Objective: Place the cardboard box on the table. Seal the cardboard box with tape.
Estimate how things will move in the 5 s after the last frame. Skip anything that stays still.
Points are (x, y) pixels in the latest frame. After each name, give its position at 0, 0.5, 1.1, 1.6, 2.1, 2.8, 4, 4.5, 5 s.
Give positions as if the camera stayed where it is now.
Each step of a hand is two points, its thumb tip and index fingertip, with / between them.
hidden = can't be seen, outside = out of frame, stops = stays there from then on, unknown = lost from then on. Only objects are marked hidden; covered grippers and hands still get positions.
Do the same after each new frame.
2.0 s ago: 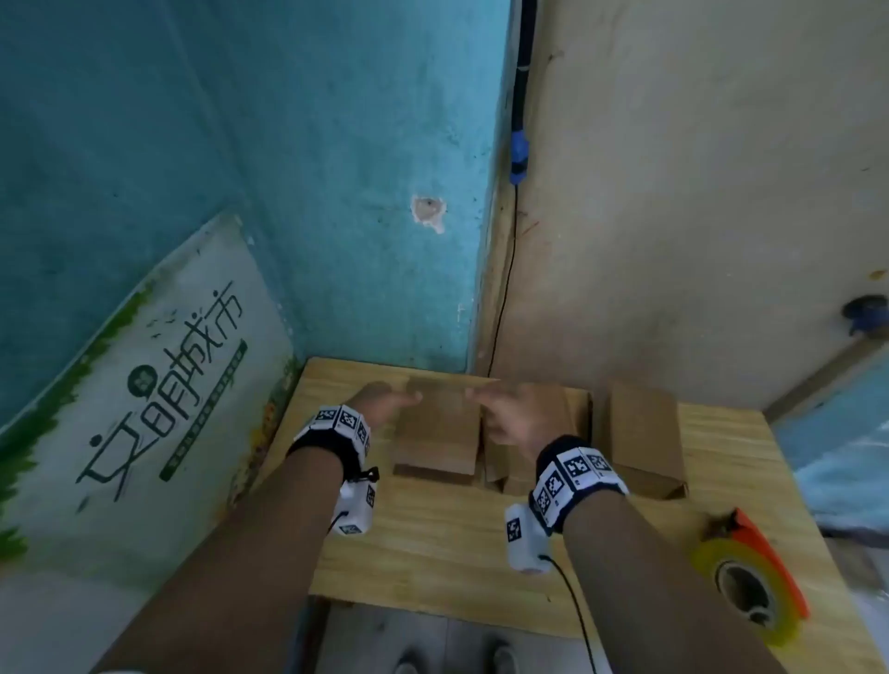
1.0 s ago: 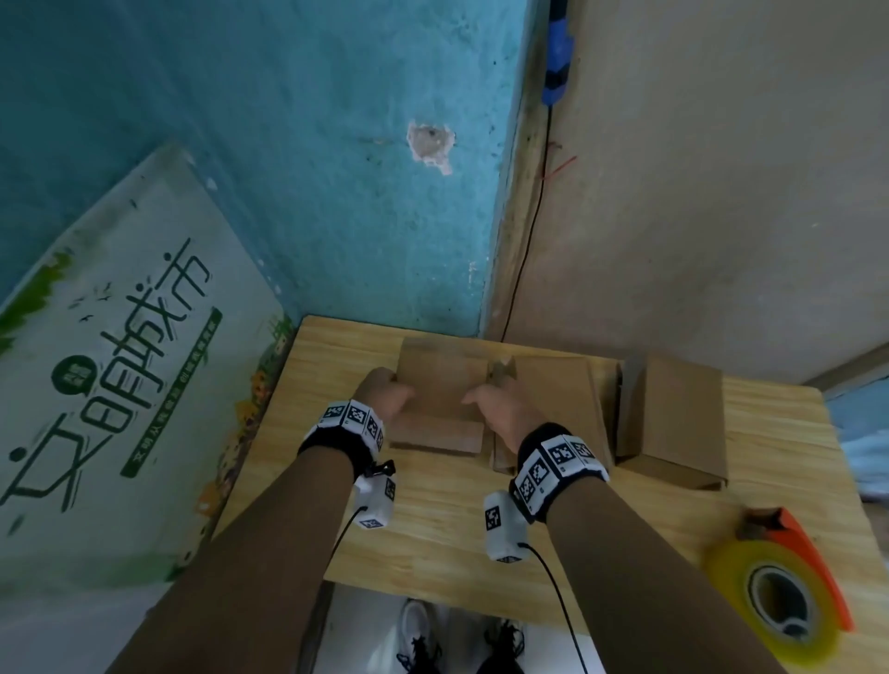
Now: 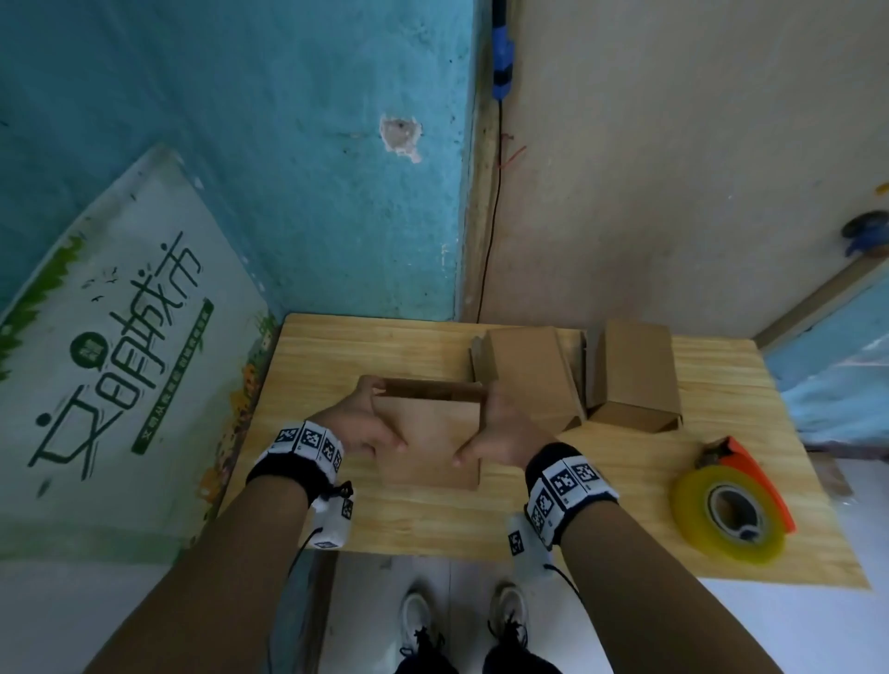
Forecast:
small brown cardboard box: (429, 435) (539, 490) (647, 501) (668, 502) (694, 505) (694, 504) (667, 521) stops
orange tape dispenser with yellowish tape roll: (732, 504) (732, 504) (732, 504) (732, 504) (725, 500) (701, 474) (629, 461) (620, 466) (619, 468)
left hand: (403, 451)/(394, 385) (506, 499)/(512, 435) (591, 501)/(599, 469) (617, 501)/(587, 462) (646, 515)/(593, 453) (620, 493)/(600, 459) (610, 501)/(598, 512) (545, 455)/(554, 454) (559, 451)/(573, 454)
right hand: (458, 463)/(482, 397) (558, 523)/(548, 442) (641, 521)/(640, 443) (622, 515)/(640, 440) (735, 504)/(766, 472) (735, 481)/(740, 471) (665, 486)/(657, 442) (665, 491)/(644, 448) (665, 492)/(645, 449)

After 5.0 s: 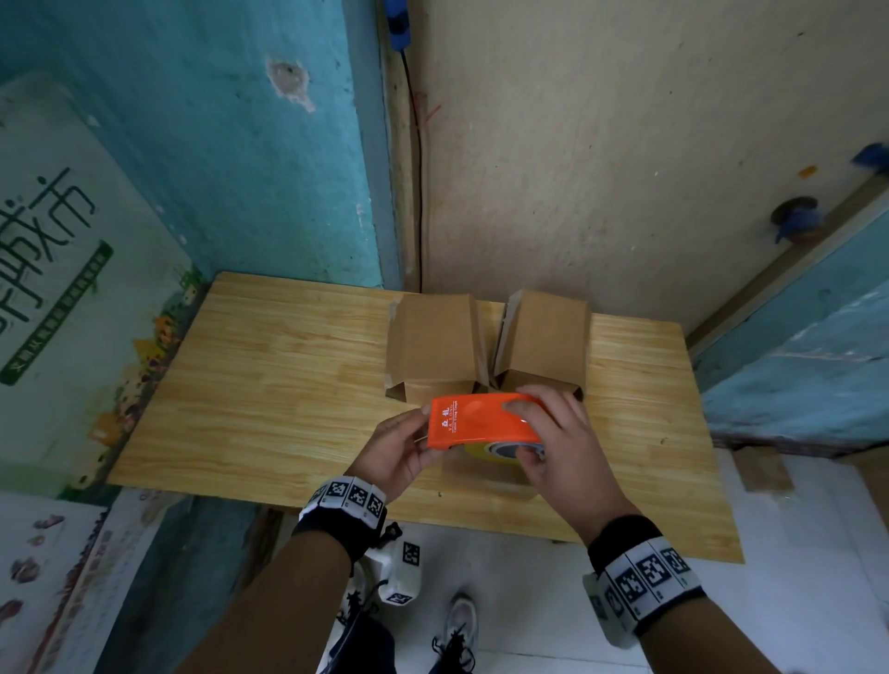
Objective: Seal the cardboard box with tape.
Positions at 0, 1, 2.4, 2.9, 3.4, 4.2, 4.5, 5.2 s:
orange tape dispenser with yellowish tape roll: (490, 427) (490, 421) (467, 424) (479, 417) (509, 421) (518, 432) (510, 431) (492, 431)
left hand: (433, 408)/(450, 413) (425, 411)/(443, 411) (424, 440)/(429, 438) (437, 437)/(444, 432) (466, 431)/(473, 427) (465, 434)/(471, 433) (453, 436)/(458, 435) (446, 452)/(457, 448)
right hand: (526, 450)/(507, 407) (524, 443)/(505, 403) (502, 447)/(479, 409) (522, 440)/(494, 399) (548, 448)/(530, 406) (547, 466)/(528, 420) (531, 466)/(512, 418) (507, 450)/(484, 424)

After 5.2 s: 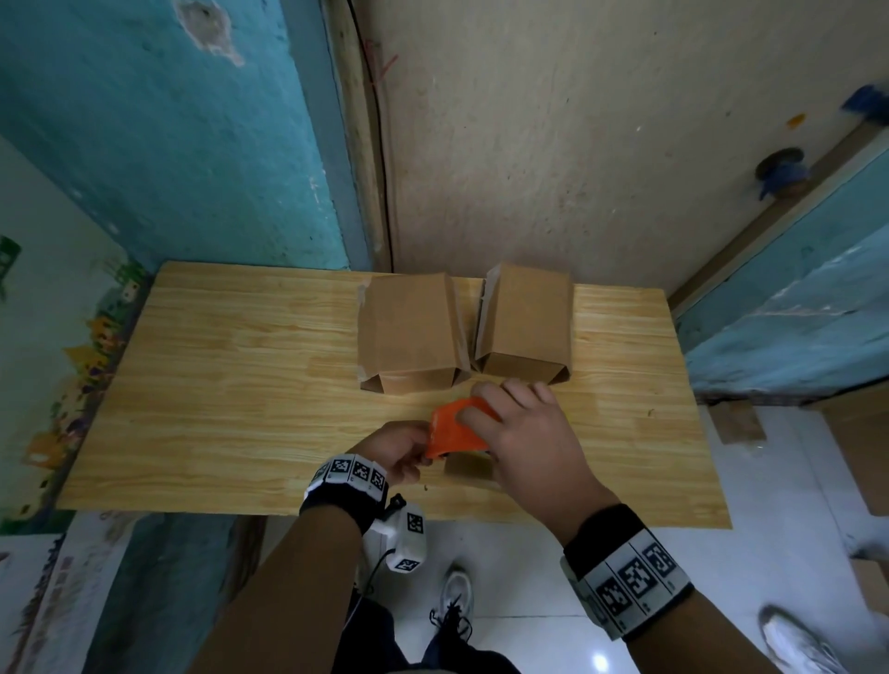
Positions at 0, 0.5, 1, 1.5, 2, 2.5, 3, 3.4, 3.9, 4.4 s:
small brown cardboard box: (476, 464) (476, 464) (476, 464) (475, 466) (479, 457) (469, 456) (474, 461) (479, 460) (480, 451) (482, 446)
orange tape dispenser with yellowish tape roll: (476, 429) (478, 430) (477, 432) (479, 432) (483, 425) (468, 420) (472, 425) (485, 425) (503, 421) (508, 416)
left hand: (429, 446)/(441, 440) (434, 445)/(443, 445) (443, 448)/(442, 440) (464, 488)/(460, 430) (475, 483)/(465, 421) (462, 478)/(448, 415) (468, 477)/(454, 425) (469, 479)/(459, 442) (458, 481)/(452, 459) (453, 476)/(450, 454)
right hand: (493, 445)/(468, 419) (488, 439)/(468, 420) (490, 447)/(469, 420) (489, 441)/(470, 419) (495, 430)/(476, 415) (475, 445)/(455, 417) (488, 438)/(461, 424) (504, 442)/(472, 416) (535, 422)/(504, 399) (537, 421)/(514, 400)

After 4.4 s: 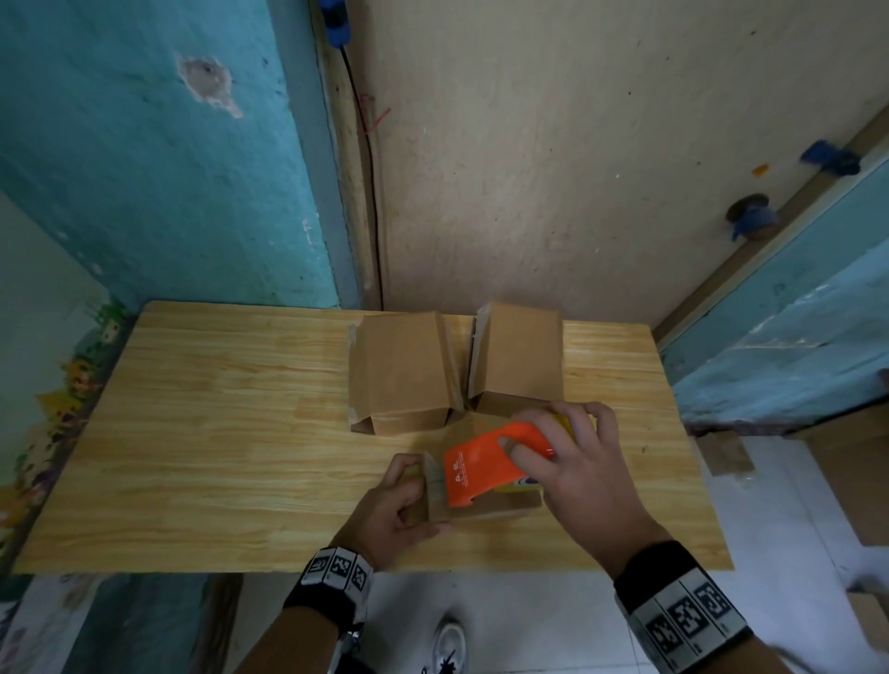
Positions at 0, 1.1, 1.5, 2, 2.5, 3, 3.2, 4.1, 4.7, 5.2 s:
small brown cardboard box: (479, 492) (476, 494) (483, 493) (487, 492) (487, 481) stops
orange tape dispenser with yellowish tape roll: (506, 460) (494, 465) (498, 462) (509, 459) (569, 470) (565, 468) (565, 472) (578, 484) (591, 487) (580, 480)
left hand: (449, 524)/(445, 500) (439, 528)/(435, 500) (437, 517)/(436, 456) (437, 512)/(436, 455) (441, 512)/(444, 452) (511, 515)/(467, 447) (514, 516)/(483, 447) (505, 509)/(491, 455) stops
right hand: (535, 464)/(511, 442) (515, 469)/(492, 452) (526, 474)/(492, 445) (543, 472)/(510, 444) (593, 509)/(581, 454) (591, 494)/(577, 453) (581, 500)/(575, 459) (588, 515)/(578, 449) (607, 518)/(594, 456) (611, 505)/(583, 450)

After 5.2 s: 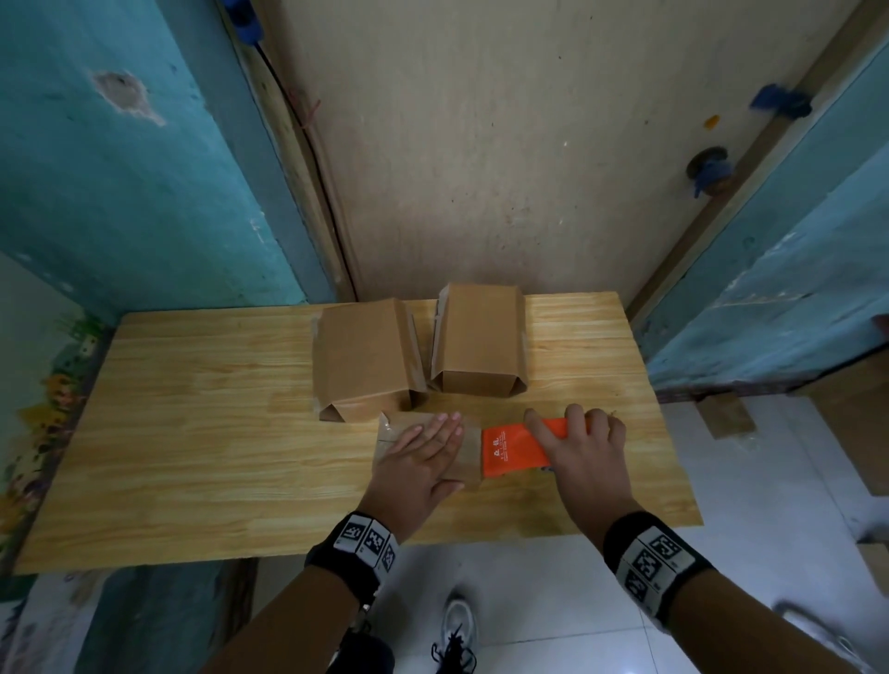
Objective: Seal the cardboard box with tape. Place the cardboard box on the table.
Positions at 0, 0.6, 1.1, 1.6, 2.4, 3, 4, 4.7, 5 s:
small brown cardboard box: (429, 449) (428, 448) (428, 448) (425, 444) (425, 448) (418, 447) (431, 449) (421, 471) (423, 473)
orange tape dispenser with yellowish tape roll: (535, 447) (546, 454) (542, 456) (532, 460) (544, 475) (551, 474) stops
left hand: (460, 478)/(457, 427) (459, 479)/(455, 427) (459, 479)/(455, 427) (456, 476)/(456, 421) (461, 476)/(456, 424) (386, 434)/(379, 406) (383, 434)/(370, 435) (401, 462)/(410, 437) (395, 466)/(406, 449)
right hand: (570, 470)/(539, 418) (560, 484)/(549, 425) (564, 484)/(542, 426) (549, 483)/(532, 435) (569, 481)/(588, 459) (458, 468)/(469, 419) (474, 440)/(468, 457) (440, 486)/(477, 419) (494, 464)/(500, 429)

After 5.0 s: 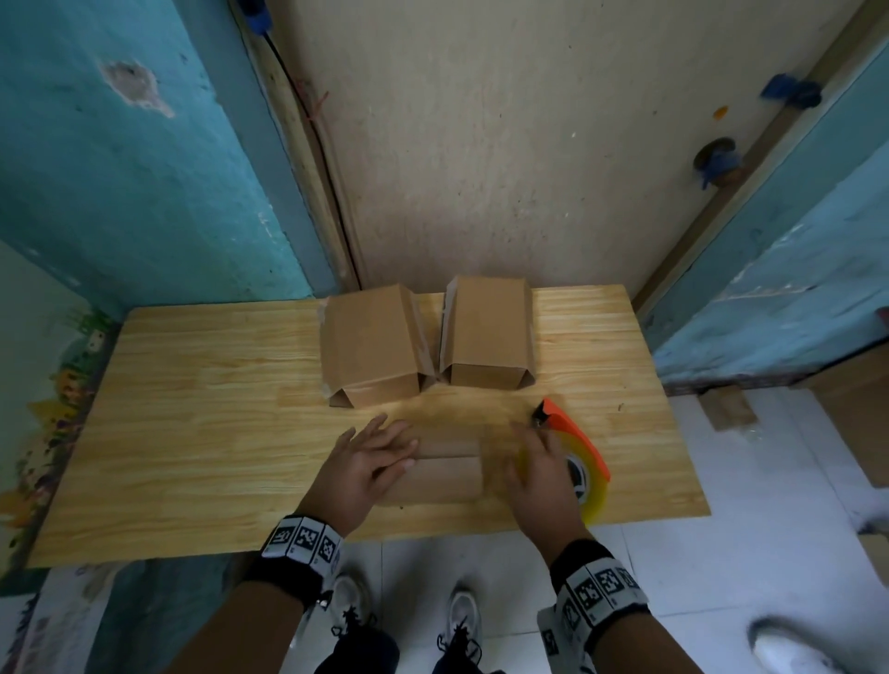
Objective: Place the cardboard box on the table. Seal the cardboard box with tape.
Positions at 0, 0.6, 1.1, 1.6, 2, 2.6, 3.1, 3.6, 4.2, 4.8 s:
small brown cardboard box: (435, 466) (430, 469) (428, 471) (429, 470) (426, 492) stops
orange tape dispenser with yellowish tape roll: (567, 466) (555, 466) (545, 465) (506, 425) (420, 455) (399, 460) (384, 463) (391, 453) (368, 459) (366, 464)
left hand: (407, 458)/(417, 442) (407, 462)/(415, 461) (410, 459)/(401, 433) (410, 456)/(403, 436) (411, 458)/(397, 449) (348, 444)/(373, 448) (350, 462)/(364, 453) (365, 458)/(375, 455) (368, 472)/(381, 470) (375, 488)/(378, 470)
right hand: (504, 456)/(510, 422) (580, 466)/(601, 445) (566, 470)/(561, 459) (522, 444)/(541, 397) (466, 462)/(456, 416) (462, 474)/(436, 417) (441, 479)/(420, 419) (445, 471)/(420, 406) (420, 468)/(383, 421) (412, 469)/(385, 424)

